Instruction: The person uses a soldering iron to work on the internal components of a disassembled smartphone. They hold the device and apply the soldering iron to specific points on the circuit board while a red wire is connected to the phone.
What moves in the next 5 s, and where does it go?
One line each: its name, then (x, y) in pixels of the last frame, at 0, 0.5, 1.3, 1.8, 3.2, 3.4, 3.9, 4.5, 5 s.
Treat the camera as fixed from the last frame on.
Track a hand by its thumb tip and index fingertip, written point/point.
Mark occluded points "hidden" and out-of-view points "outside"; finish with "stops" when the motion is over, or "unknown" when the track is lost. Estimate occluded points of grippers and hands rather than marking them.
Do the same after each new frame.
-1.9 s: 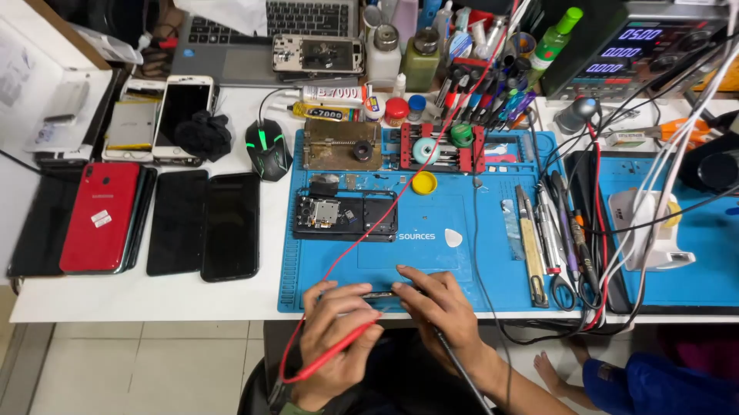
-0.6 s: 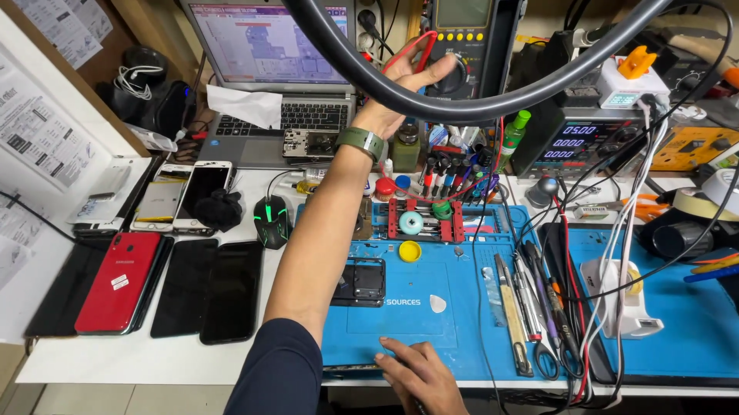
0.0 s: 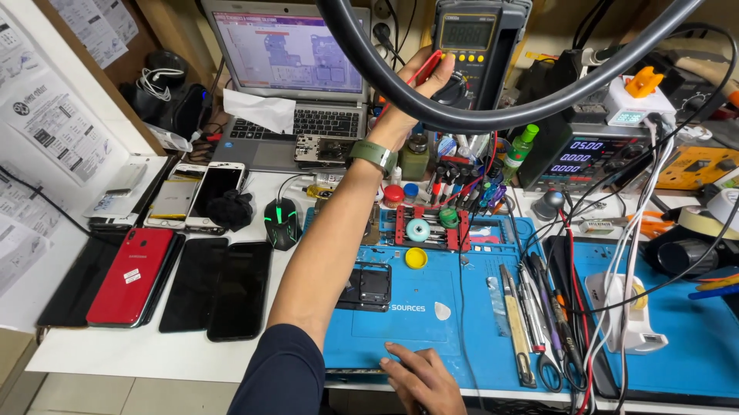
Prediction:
disassembled smartphone with screen: (358, 373) (357, 372) (354, 355) (361, 348) (365, 348) (365, 348) (364, 352) (364, 364) (365, 362)
red multimeter probe: (423, 70) (421, 72) (283, 375) (344, 391) (344, 392) (343, 391) (341, 401) outside outside
black multimeter probe: (423, 409) (425, 412) (442, 405) (471, 369) (491, 354) (488, 356) (472, 352) (468, 371) (471, 373)
left hand: (450, 60)/(454, 58) (445, 59)/(450, 63) (331, 341)/(327, 329) (380, 368)/(380, 365) (381, 365)/(381, 361) (381, 365)/(382, 361) (383, 370)/(382, 366) (382, 380)/(384, 378) (382, 378)/(384, 375)
right hand: (393, 379)/(381, 355) (393, 376)/(381, 353) (389, 357)/(382, 342) (410, 339)/(395, 329) (430, 331)/(413, 327) (423, 335)/(408, 331) (399, 340)/(391, 349) (395, 354)/(387, 361) (395, 353)/(386, 360)

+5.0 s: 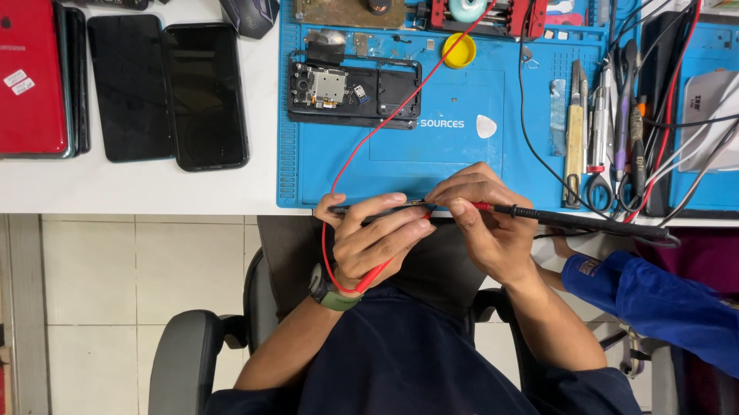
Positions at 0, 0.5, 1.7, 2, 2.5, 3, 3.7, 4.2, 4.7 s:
disassembled smartphone with screen: (409, 204) (420, 201) (412, 184) (401, 182) (400, 183) (400, 184) (399, 190) (400, 190) (412, 186)
red multimeter probe: (380, 267) (386, 264) (380, 252) (374, 247) (373, 245) (372, 252) (370, 258) (369, 262) hidden
black multimeter probe: (566, 220) (557, 227) (517, 235) (490, 223) (489, 229) (490, 230) (484, 235) (488, 236) hidden
left hand: (431, 223)/(439, 222) (439, 220)/(447, 219) (431, 210)/(431, 207) (421, 210)/(430, 210) (419, 211)/(430, 207) (420, 217)/(429, 214) (413, 232)/(426, 220) (413, 234)/(428, 223) (424, 213)/(430, 221)
right hand: (453, 194)/(435, 199) (450, 198)/(436, 201) (439, 206)/(443, 194) (436, 215)/(440, 191) (440, 231)/(437, 192) (433, 224)/(436, 200) (440, 223)/(437, 216) (433, 225)/(435, 211) (435, 207)/(435, 195)

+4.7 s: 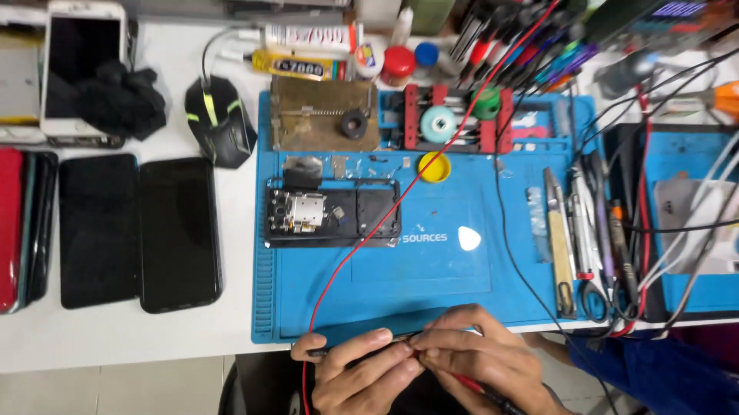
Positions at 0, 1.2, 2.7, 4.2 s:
red multimeter probe: hidden outside outside (356, 403)
black multimeter probe: hidden (500, 390) (514, 413) outside
right hand: (421, 369)/(420, 354) (426, 357)/(430, 344) (425, 366)/(426, 349) (515, 343)/(501, 350)

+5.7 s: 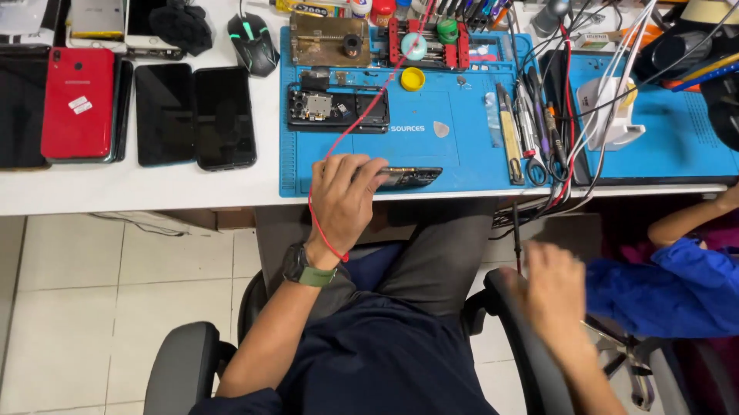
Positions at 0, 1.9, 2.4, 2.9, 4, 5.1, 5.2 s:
red multimeter probe: (344, 256) (353, 231) (353, 232) (353, 234) (357, 236) (348, 233) (347, 232)
green-handled soldering iron: hidden hidden hidden hidden hidden (570, 162) (548, 155)

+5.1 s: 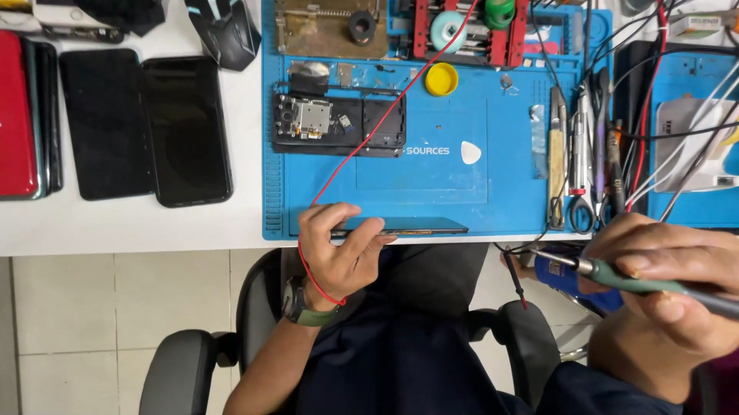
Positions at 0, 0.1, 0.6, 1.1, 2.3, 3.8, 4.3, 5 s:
green-handled soldering iron: (647, 285) (619, 269) (483, 296) (476, 298) (475, 299) (479, 297) (481, 296) (473, 292)
right hand: (651, 297)/(619, 261) (611, 288)/(579, 250) (439, 277)/(446, 265) (433, 274)/(438, 261) (433, 275)/(442, 263) (433, 276)/(444, 263) (437, 275)/(444, 263) (440, 285)/(445, 264)

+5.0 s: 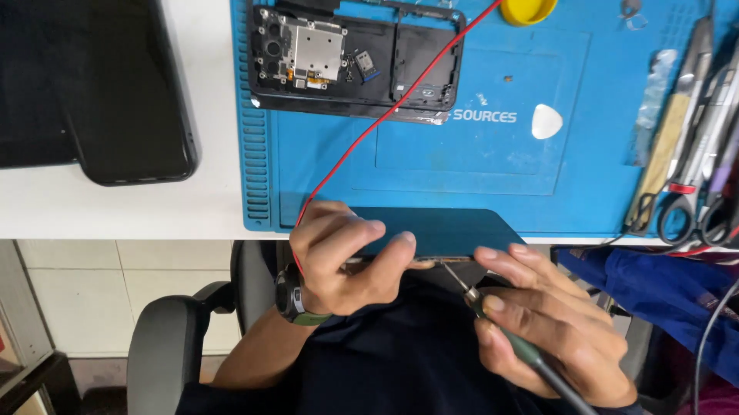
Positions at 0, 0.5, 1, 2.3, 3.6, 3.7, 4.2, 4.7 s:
left hand: (419, 249)/(415, 244) (397, 230)/(413, 246) (411, 251)/(414, 243) (412, 252)/(410, 241) (391, 232)/(409, 240) (389, 233)/(408, 240) (399, 240)/(409, 241) (389, 232)/(409, 240)

